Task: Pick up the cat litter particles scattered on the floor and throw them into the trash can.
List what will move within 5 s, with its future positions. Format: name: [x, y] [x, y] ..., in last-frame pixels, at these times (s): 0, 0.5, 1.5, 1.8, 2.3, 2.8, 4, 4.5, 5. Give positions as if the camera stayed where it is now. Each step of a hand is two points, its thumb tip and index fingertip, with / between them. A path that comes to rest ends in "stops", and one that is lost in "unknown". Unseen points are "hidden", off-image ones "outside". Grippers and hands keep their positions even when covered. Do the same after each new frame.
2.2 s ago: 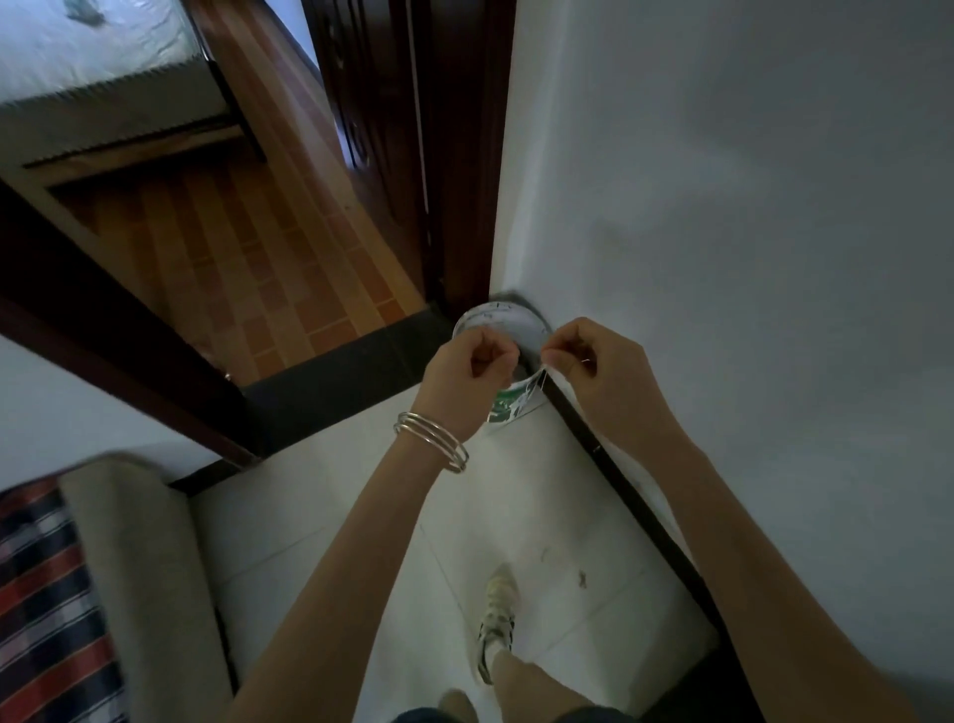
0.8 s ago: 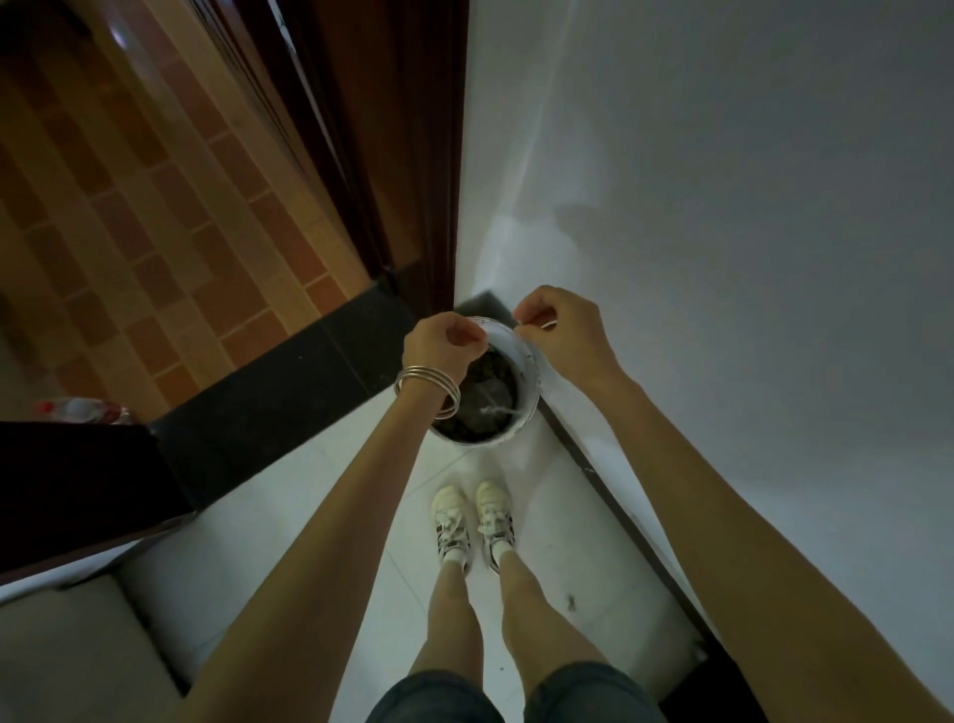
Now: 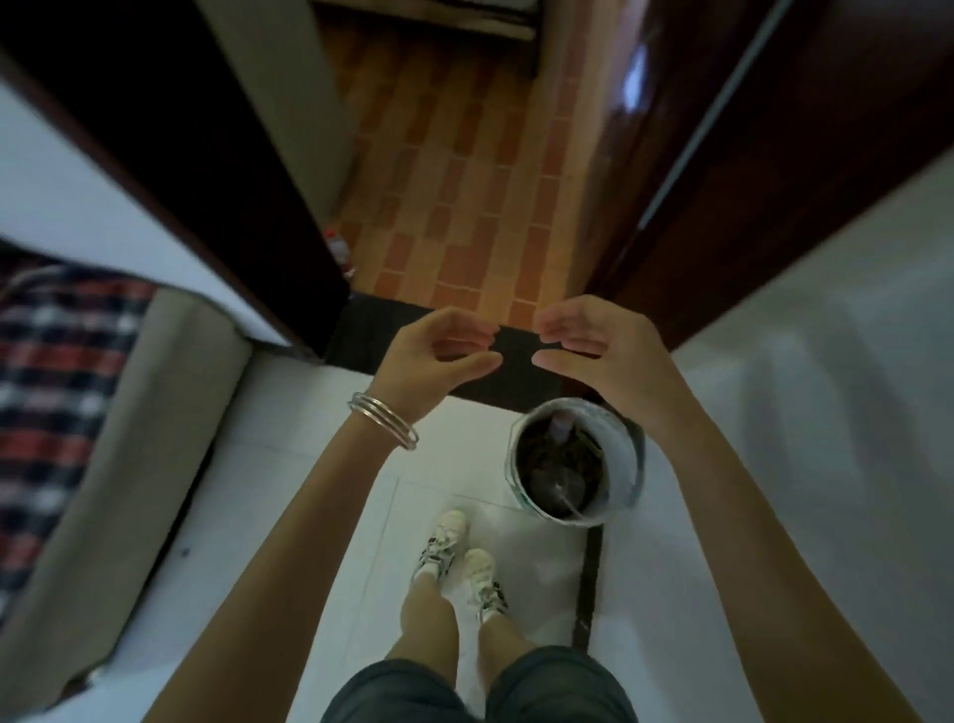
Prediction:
left hand: [500, 359]/[495, 332] outside unknown
right hand: [528, 358]/[531, 322] outside unknown

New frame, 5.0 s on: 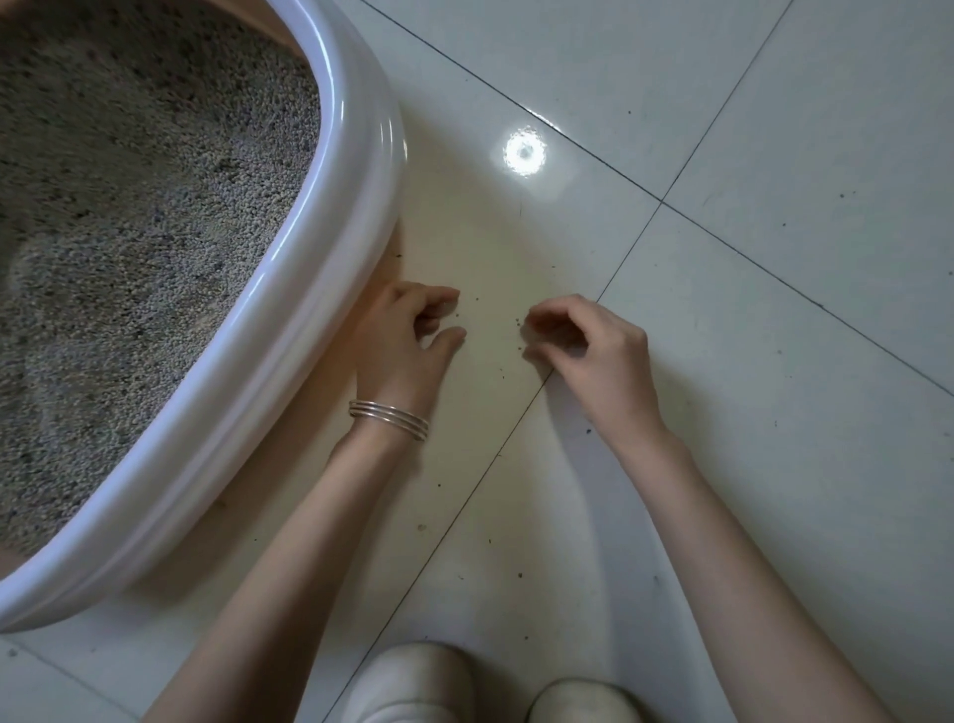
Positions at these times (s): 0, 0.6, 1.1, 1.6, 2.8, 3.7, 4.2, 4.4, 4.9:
pinch of cat litter particles: hidden hidden [467, 303] [478, 304] [508, 328] hidden hidden hidden hidden
left hand: [454, 329]/[457, 295] [475, 303]/[476, 296] [469, 323]/[464, 289] [469, 299]/[469, 297] [500, 327]/[501, 326] unknown
right hand: [528, 352]/[532, 318] [509, 343]/[515, 312] [518, 336]/[529, 312] [511, 323]/[519, 321] [527, 314]/[527, 319] unknown

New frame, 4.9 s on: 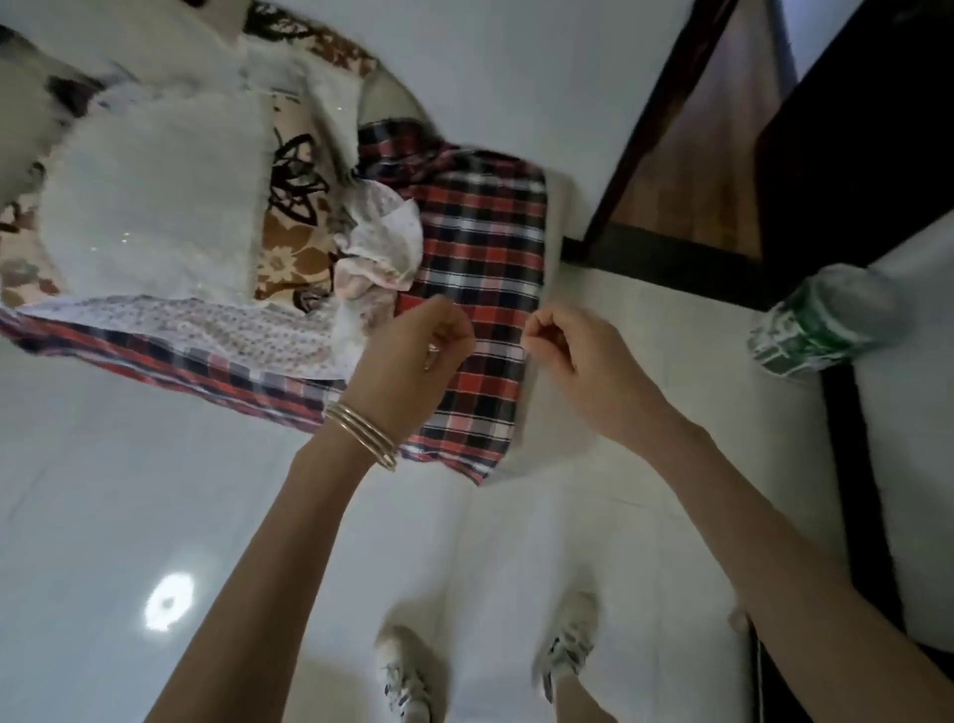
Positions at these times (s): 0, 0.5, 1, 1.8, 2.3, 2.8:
pinch of cat litter particles: [473, 343] outside outside outside outside hidden
pinch of cat litter particles: [525, 340] outside outside outside outside hidden
left hand: [468, 338]/[471, 339] outside outside outside outside outside
right hand: [517, 337]/[519, 340] outside outside outside outside outside

